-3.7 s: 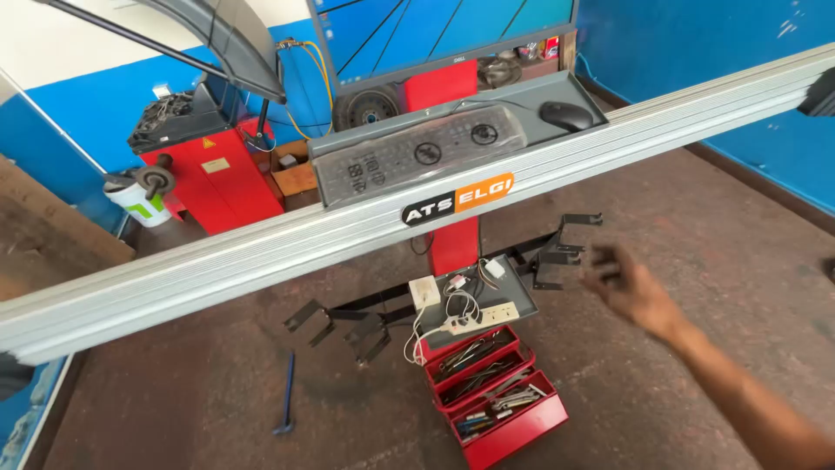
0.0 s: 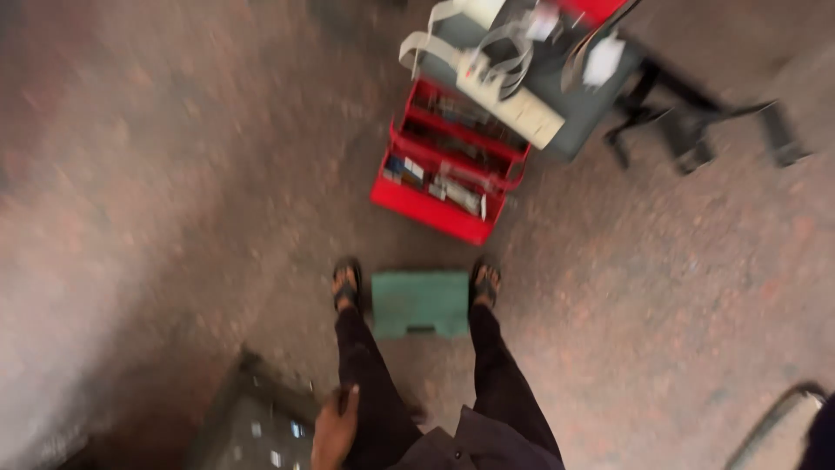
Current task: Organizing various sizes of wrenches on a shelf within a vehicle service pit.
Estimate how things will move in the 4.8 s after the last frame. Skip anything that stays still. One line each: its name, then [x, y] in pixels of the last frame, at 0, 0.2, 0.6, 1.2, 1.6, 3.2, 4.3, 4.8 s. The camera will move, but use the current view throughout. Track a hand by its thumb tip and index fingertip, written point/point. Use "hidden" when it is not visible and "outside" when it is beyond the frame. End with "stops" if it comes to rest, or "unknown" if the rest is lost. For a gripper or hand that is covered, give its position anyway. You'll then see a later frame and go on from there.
red metal toolbox: [450, 163] [450, 163] [450, 163] [439, 170] [432, 181] hidden hidden hidden
left hand: [356, 382]/[351, 382] [365, 352]/[362, 354] [390, 323]/[389, 328] [417, 221]/[411, 223] [417, 214]/[417, 211] unknown
right hand: [701, 219]/[738, 171] [508, 267]/[526, 236] [436, 255]/[451, 254] [465, 177]/[472, 163] [490, 148]/[491, 144] unknown

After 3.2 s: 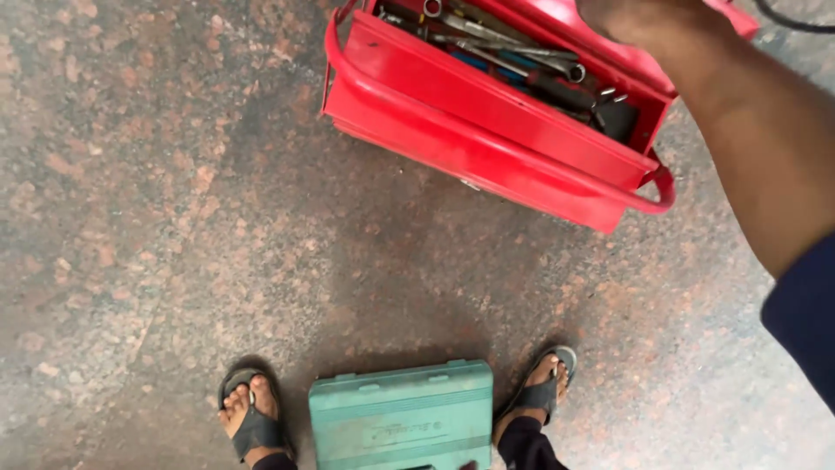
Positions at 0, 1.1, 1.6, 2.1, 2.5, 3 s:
red metal toolbox: hidden hidden hidden [485, 130] [525, 165] [567, 203]
green plastic tool case: [402, 420] [402, 420] [402, 420] [402, 420] [402, 420] [407, 359]

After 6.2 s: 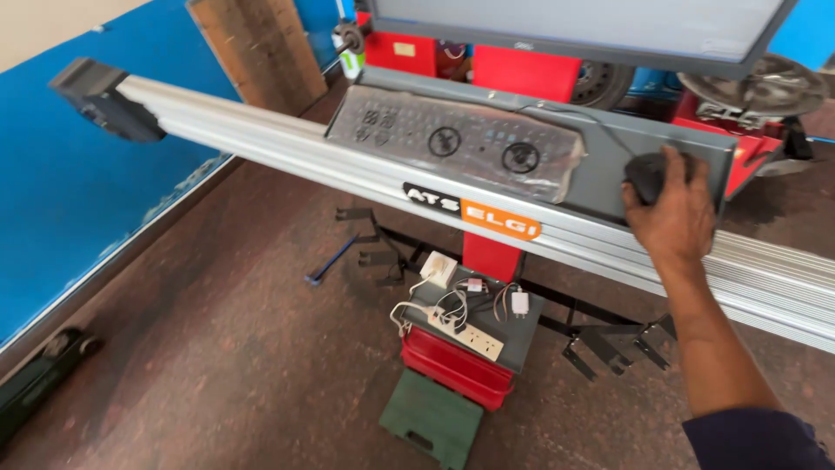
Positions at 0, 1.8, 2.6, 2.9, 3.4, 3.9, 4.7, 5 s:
right hand: [624, 192]/[665, 147] outside outside outside outside outside outside outside

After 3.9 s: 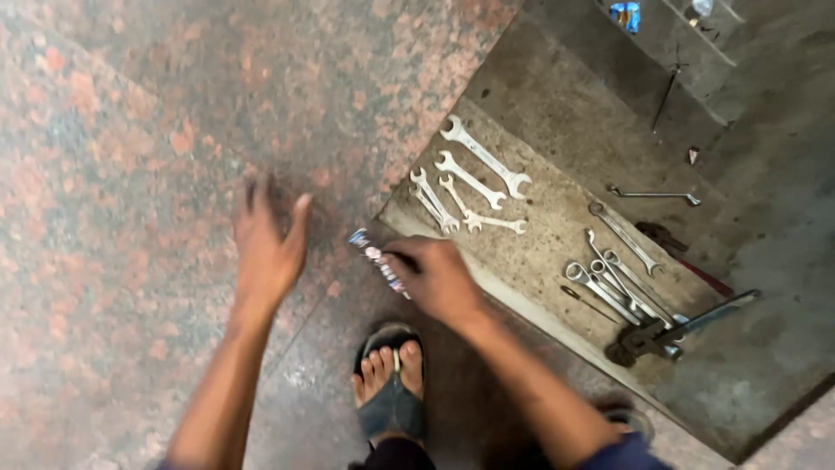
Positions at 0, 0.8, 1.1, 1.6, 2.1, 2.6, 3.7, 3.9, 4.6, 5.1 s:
small black sealant tube: [378, 261] [376, 280] stops
large open-end wrench: [485, 157] [485, 157] [485, 157] [485, 157] [485, 157] [485, 157] [485, 152] [481, 153] [463, 192] [458, 187]
bunch of small open-end wrenches: [478, 215] [478, 215] [478, 215] [478, 215] [477, 211] [460, 188] [485, 156] [476, 152] [476, 183] [476, 203]
left hand: [310, 211]/[271, 180] [337, 215]/[274, 152] [337, 216]/[275, 152] stops
right hand: [390, 265]/[388, 251] [454, 180]/[456, 169] [422, 205]/[432, 191] [436, 210]/[434, 201] [487, 222]/[488, 203] [463, 209]/[473, 199] [477, 169]/[486, 152] [463, 180]/[483, 150] [462, 203]/[472, 185] [458, 211]/[469, 196]

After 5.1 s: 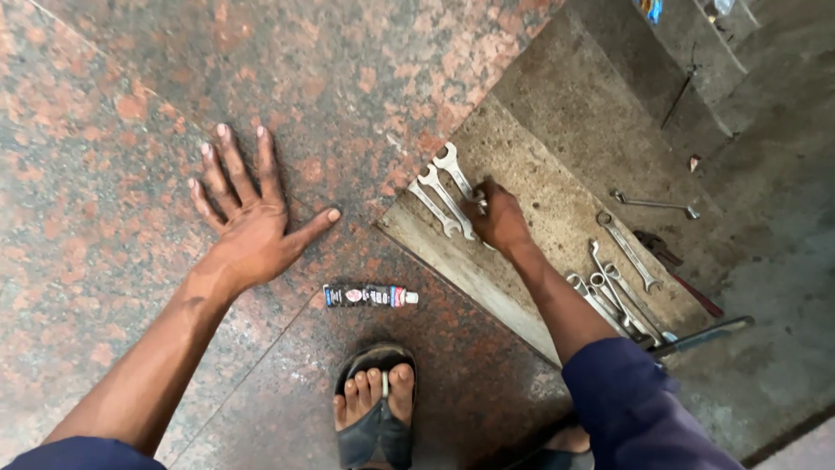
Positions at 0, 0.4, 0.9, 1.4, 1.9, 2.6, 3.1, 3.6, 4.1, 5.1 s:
large open-end wrench: [466, 187] [466, 187] [466, 187] [467, 189] [525, 226] [182, 342] [207, 315] [511, 211] [456, 164] [441, 165]
medium open-end wrench: [447, 201] [447, 201] [452, 204] [481, 191] [547, 223] [250, 272] [232, 285] [210, 301] stops
smaller open-end wrench: [434, 209] [434, 209] [448, 201] [484, 192] [552, 237] [250, 279] [244, 253] stops
bunch of small open-end wrenches: [483, 205] [497, 231] [502, 232] [501, 214] [547, 251] [305, 334] [315, 331] stops
left hand: [336, 220]/[260, 131] [335, 220]/[259, 132] [335, 219]/[259, 130] [336, 220]/[257, 132] [381, 243]/[350, 195] [150, 310]/[174, 295] [191, 309]/[202, 268] [309, 315]/[309, 274] [258, 349]/[251, 314] [246, 316]/[224, 323]
right hand: [460, 210]/[473, 193] [432, 222]/[457, 195] [448, 225]/[464, 208] [467, 210]/[488, 187] [515, 257]/[524, 244] [264, 294]/[290, 283] [287, 331]/[266, 288] [515, 244]/[504, 223] [452, 178]/[451, 166] [411, 204]/[408, 194]

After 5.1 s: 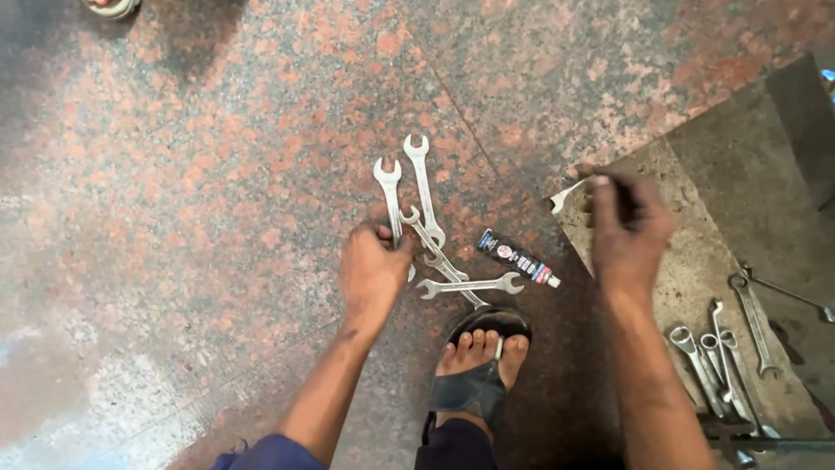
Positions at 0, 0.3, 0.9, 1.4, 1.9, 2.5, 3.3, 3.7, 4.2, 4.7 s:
medium open-end wrench: [394, 215] [367, 210] [567, 231] [674, 188] [598, 182] [609, 182] stops
smaller open-end wrench: [424, 191] [424, 191] [424, 191] [424, 191] [424, 191] [428, 181] [619, 237] [686, 223] [617, 201] [623, 200]
left hand: [409, 239]/[385, 239] [388, 233]/[365, 231] [542, 257]/[549, 245] [494, 241]/[493, 220] [395, 241]/[383, 225] [448, 178]/[423, 193] [615, 233]/[609, 221] [536, 235]/[537, 212] [437, 280]/[438, 262] [452, 299]/[457, 271]
right hand: [605, 182]/[603, 173] [551, 210]/[551, 202] [569, 246]/[556, 236] [667, 195]/[655, 195] [607, 185]/[607, 188] [649, 213]/[643, 211] [621, 257]/[614, 236] [682, 227]/[674, 222] [617, 204]/[617, 201] [637, 223]/[633, 222]

